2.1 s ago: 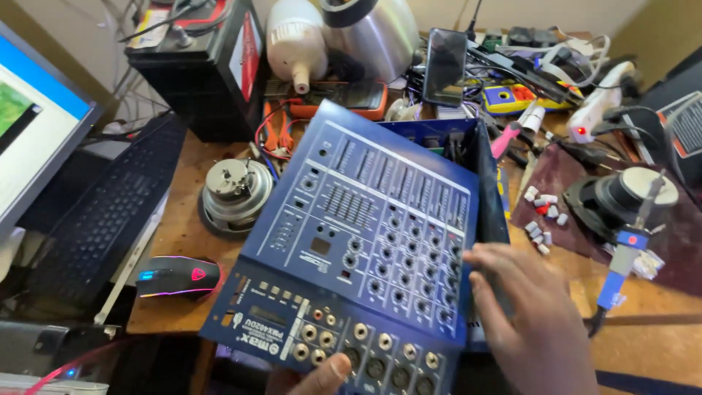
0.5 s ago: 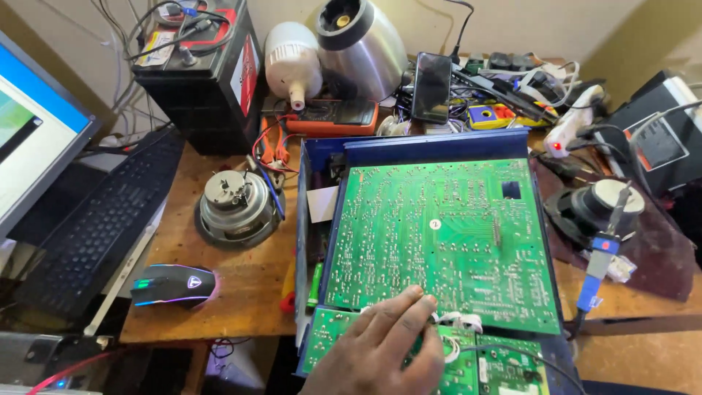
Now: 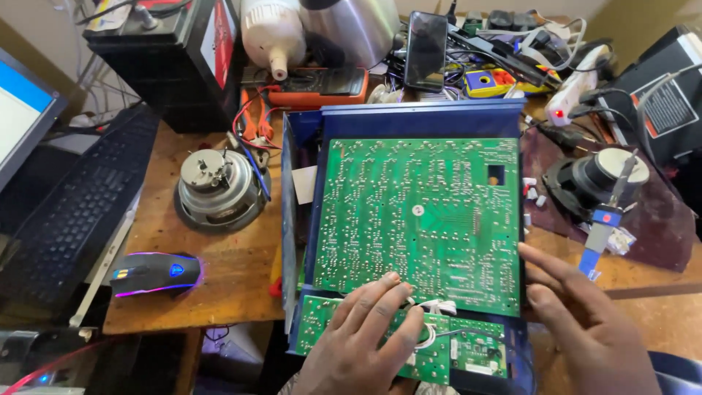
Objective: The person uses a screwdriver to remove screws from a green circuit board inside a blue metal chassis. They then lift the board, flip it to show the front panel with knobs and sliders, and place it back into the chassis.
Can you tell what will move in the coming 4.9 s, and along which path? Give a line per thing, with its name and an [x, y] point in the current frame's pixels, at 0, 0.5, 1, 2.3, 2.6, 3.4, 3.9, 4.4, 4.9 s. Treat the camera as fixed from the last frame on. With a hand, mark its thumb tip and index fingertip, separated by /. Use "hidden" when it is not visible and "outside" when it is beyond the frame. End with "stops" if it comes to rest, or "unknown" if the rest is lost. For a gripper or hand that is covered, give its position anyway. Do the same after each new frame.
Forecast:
blue metal mixer front panel: [415, 241] [408, 251] [387, 218] stops
large green circuit board: [418, 223] [409, 225] [412, 223] [398, 363] [412, 356] [505, 269] [545, 288] [521, 298] [511, 307]
left hand: [419, 335]/[421, 315] [357, 299]/[342, 248] [327, 254]/[319, 211] [265, 311]/[283, 293] [311, 329]/[321, 304] [387, 374]/[371, 337] [439, 378]/[441, 359] [394, 348]/[411, 330] [389, 302]/[402, 276]
right hand: [542, 285]/[529, 248] [497, 266]/[508, 233] [500, 259]/[509, 220] [561, 388]/[538, 361] [527, 334]/[531, 350] [668, 225]/[655, 195] [677, 256]/[653, 239] [692, 317]/[647, 303] outside/[667, 285]

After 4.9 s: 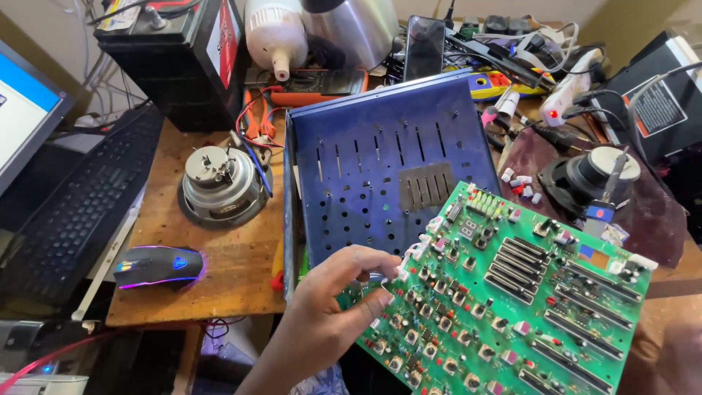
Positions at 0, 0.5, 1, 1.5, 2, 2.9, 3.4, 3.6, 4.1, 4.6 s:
large green circuit board: [507, 302] [499, 288] [494, 291] [504, 294] [510, 297] [354, 202] [376, 172] [379, 174] [396, 183] [398, 181]
left hand: [387, 293]/[399, 268] [420, 219]/[430, 212] [419, 222]/[419, 222] [419, 220]/[415, 226] [403, 248]/[427, 223] [282, 203]/[297, 183] [279, 161]/[305, 155] [296, 162]/[332, 154] [315, 167]/[335, 171] [318, 163]/[335, 162]
right hand: outside/[661, 282] [595, 279]/[600, 289] [583, 273]/[646, 301] [578, 282]/[591, 256] [598, 262]/[608, 246] [459, 258]/[456, 253] [444, 266]/[438, 272] [451, 262]/[445, 269] [452, 257]/[441, 258] [447, 245]/[438, 260]

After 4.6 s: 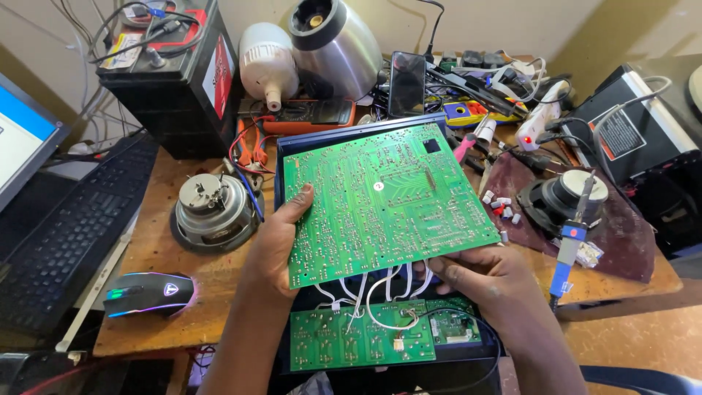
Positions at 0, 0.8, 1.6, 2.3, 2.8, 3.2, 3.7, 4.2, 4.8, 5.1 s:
right hand: [432, 263]/[425, 278] [426, 288]/[417, 294] [416, 282]/[408, 294] [406, 286]/[397, 288] [395, 280]/[426, 308] [383, 282]/[386, 295] [386, 290]/[377, 300] [361, 279]/[398, 316] [341, 291]/[347, 279] [341, 275]/[338, 285]

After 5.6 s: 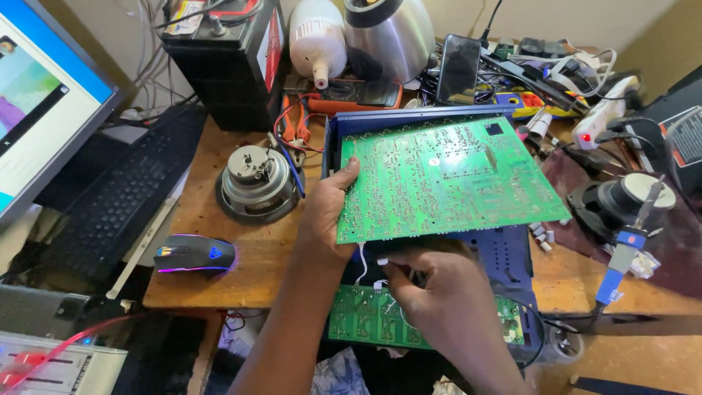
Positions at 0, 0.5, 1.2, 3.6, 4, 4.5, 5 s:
blue metal mixer front panel: [433, 241] [433, 241] [428, 264] [567, 213] [460, 220] [381, 184] outside
large green circuit board: [444, 180] [449, 183] [442, 195] [392, 226] [325, 194] [372, 212] [410, 227]
left hand: [358, 159]/[372, 159] [358, 162]/[377, 166] [354, 166]/[375, 164] [346, 201]/[329, 185] [316, 255]/[323, 207] [287, 276]/[310, 241] [216, 51]/[201, 42]
right hand: [387, 271]/[386, 260] [369, 257]/[386, 290] [521, 284]/[531, 289] outside/[686, 268] [575, 240]/[562, 228] [570, 207]/[509, 169] [513, 241]/[497, 231]

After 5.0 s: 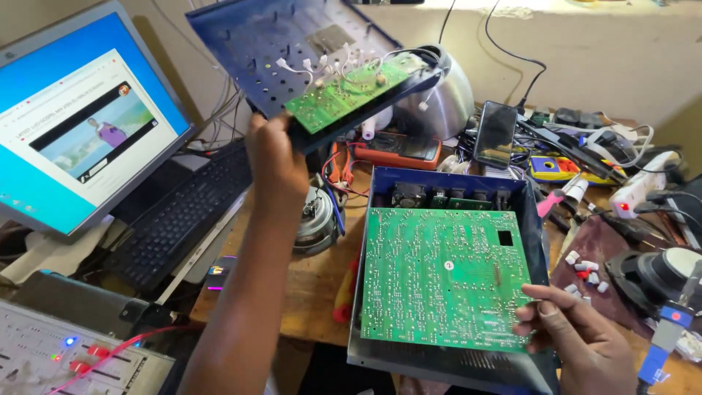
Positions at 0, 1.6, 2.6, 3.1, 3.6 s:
blue metal mixer front panel: [313, 64] [299, 62] [295, 50] [293, 41] [299, 37]
left hand: [292, 112]/[281, 105] [359, 77]/[360, 70] [326, 72]/[331, 71] [326, 64]/[348, 68] [356, 130]/[367, 133]
right hand: [544, 301]/[528, 290] [549, 336]/[532, 318] unknown

